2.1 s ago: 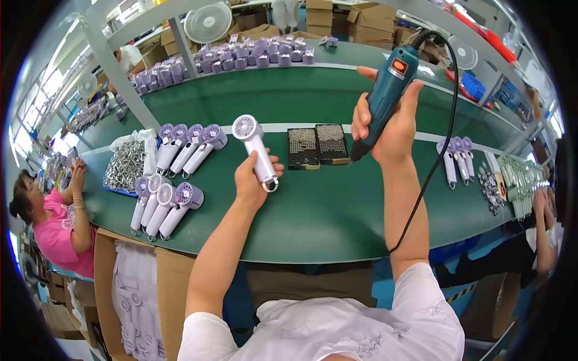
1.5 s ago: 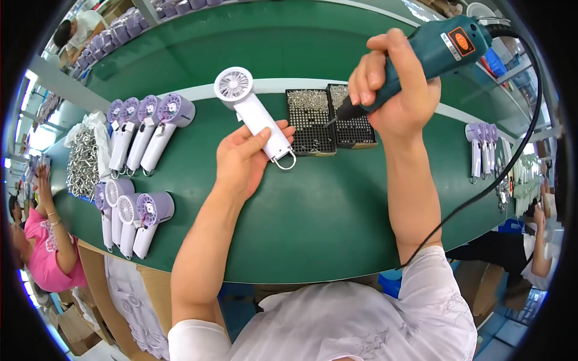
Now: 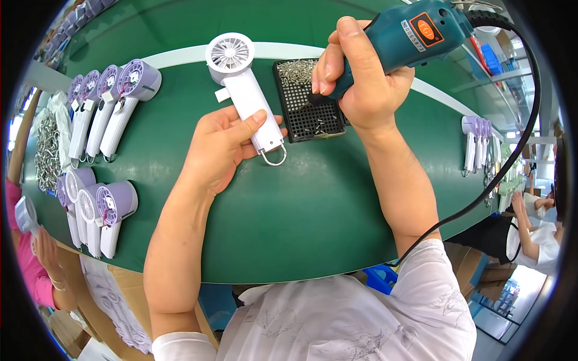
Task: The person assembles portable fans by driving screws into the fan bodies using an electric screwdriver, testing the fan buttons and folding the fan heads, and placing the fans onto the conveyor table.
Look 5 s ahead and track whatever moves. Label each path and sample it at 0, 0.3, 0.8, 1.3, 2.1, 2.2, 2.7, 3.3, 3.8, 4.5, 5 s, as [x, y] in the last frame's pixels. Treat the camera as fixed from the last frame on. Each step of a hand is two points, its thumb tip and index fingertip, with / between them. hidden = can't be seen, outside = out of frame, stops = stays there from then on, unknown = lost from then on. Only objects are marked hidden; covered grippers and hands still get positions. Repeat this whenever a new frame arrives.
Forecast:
teal electric screwdriver: [393, 47] [395, 46] [386, 46] [374, 43] [432, 105] [421, 101] [403, 96] [378, 111] [373, 105] [479, 211] [456, 188]
white and purple handheld fan: [247, 96] [248, 95] [250, 97] [245, 96] [247, 96] [248, 96] [249, 97] [256, 92] [261, 86] [252, 153] [260, 165]
left hand: [263, 109]/[269, 112] [266, 109]/[271, 112] [268, 110]/[272, 113] [264, 111]/[266, 114] [264, 109]/[272, 115] [266, 109]/[272, 116] [268, 109]/[274, 116] [277, 106]/[279, 111] [279, 101]/[280, 104] [268, 171]/[257, 174] [269, 183]/[254, 177]
right hand: [349, 25]/[334, 30] [357, 23]/[341, 30] [328, 27]/[327, 44] [322, 32]/[320, 43] [383, 74]/[352, 69] [369, 76]/[338, 72] [352, 73]/[325, 72] [323, 89]/[323, 95] [319, 86]/[318, 93] [472, 196]/[463, 194] [450, 173]/[445, 174]

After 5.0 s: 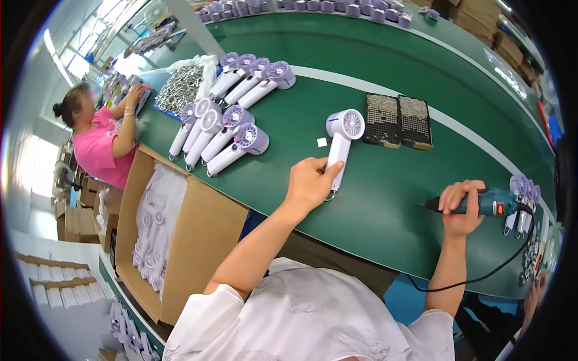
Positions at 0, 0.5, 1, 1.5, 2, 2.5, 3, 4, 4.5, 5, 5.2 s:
teal electric screwdriver: [477, 203] [475, 201] [475, 198] [476, 198] [477, 198] [479, 200] [474, 197] [402, 185] [390, 207] [478, 140] [476, 93]
white and purple handheld fan: [340, 150] [331, 150] [331, 150] [331, 150] [331, 150] [331, 150] [342, 149] [379, 173] [375, 185] [378, 190] [378, 191]
left hand: [341, 166]/[332, 163] [293, 173]/[289, 166] [237, 162]/[229, 151] [237, 160]/[230, 150] [236, 160]/[226, 149] [333, 155]/[303, 134] [345, 140]/[347, 145] [356, 159]/[348, 114] [371, 176]/[378, 140] [375, 178]/[380, 147] [375, 182]/[383, 149]
right hand: [472, 189]/[466, 187] [478, 189]/[469, 186] [479, 186]/[469, 183] [480, 186]/[471, 182] [478, 185]/[469, 183] [473, 187]/[466, 185] [459, 183]/[456, 184] [382, 211]/[393, 208] [374, 224]/[391, 215] [506, 153]/[454, 115] [520, 119]/[455, 53]

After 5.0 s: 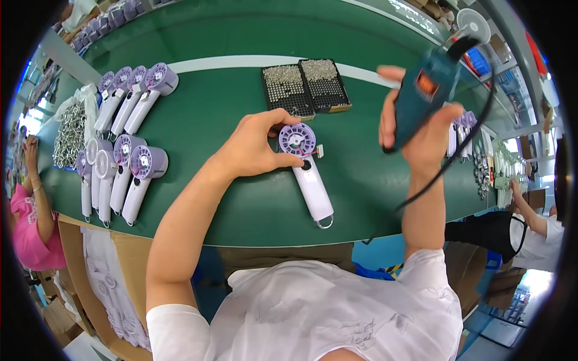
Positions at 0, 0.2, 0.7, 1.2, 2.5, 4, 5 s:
teal electric screwdriver: [420, 97] [412, 47] [339, 35] [350, 35] [335, 38] [362, 106] [408, 60]
right hand: [463, 112]/[379, 72] [473, 72]/[378, 4] [380, 32]/[318, 21] [329, 27]/[310, 24] [299, 34]/[300, 40] [317, 102]/[311, 106] [378, 48]/[356, 50]

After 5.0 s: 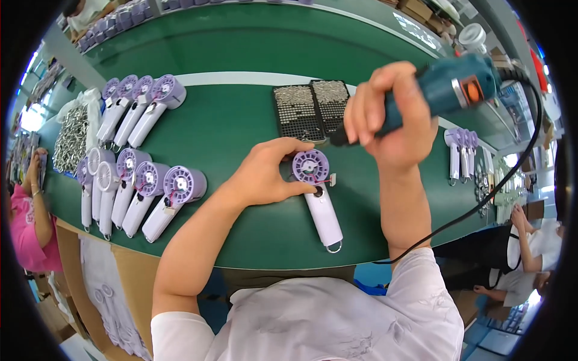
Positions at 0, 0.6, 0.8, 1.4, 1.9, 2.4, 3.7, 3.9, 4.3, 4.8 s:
teal electric screwdriver: [429, 95] [386, 67] [380, 71] [375, 73] [378, 74] [378, 71] [398, 108] [387, 107] [346, 98] [419, 87]
right hand: [400, 80]/[379, 81] [429, 73]/[363, 43] [419, 66]/[357, 45] [416, 81]/[347, 53] [408, 79]/[348, 62] [344, 61]/[344, 70] [343, 112]/[338, 109] [332, 112]/[331, 109] [296, 111]/[304, 113] [387, 73]/[368, 74]

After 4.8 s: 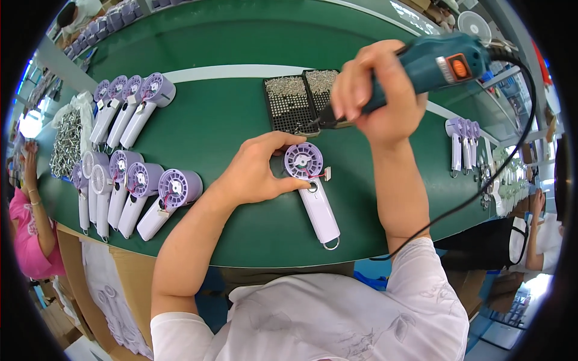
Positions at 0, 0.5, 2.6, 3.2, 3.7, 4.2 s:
teal electric screwdriver: [415, 74] [357, 57] [410, 114] [369, 117] [357, 118] [355, 214]
white and purple handheld fan: [313, 193] [312, 193] [313, 193] [312, 192] [305, 191] [333, 177]
left hand: [305, 185]/[299, 142] [304, 185]/[301, 142] [306, 183]/[302, 140] [303, 185]/[298, 143] [297, 182]/[296, 143] [327, 179]/[319, 143]
right hand: [378, 59]/[357, 61] [325, 42]/[320, 48] [366, 99]/[357, 104] [313, 123]/[321, 126] [313, 138]/[317, 132] [347, 227]/[362, 202]

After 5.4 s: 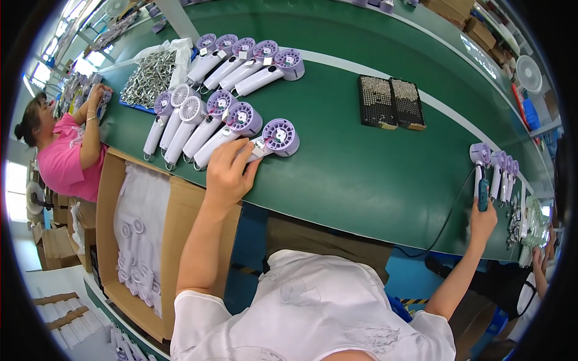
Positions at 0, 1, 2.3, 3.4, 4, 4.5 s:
teal electric screwdriver: [483, 195] [477, 199] [461, 200] [434, 196] [422, 197] [428, 192]
white and purple handheld fan: [260, 147] [260, 147] [260, 145] [364, 133] [397, 156] [356, 158]
left hand: [255, 159]/[252, 144] [253, 158]/[249, 147] [254, 157]/[249, 146] [354, 142]/[364, 139] [385, 176]/[402, 159] [364, 192]/[368, 159]
right hand: [478, 198]/[486, 197] [473, 196]/[483, 193] [457, 197]/[466, 189] [402, 198]/[403, 187] [415, 199]/[392, 197] [395, 202]/[396, 187]

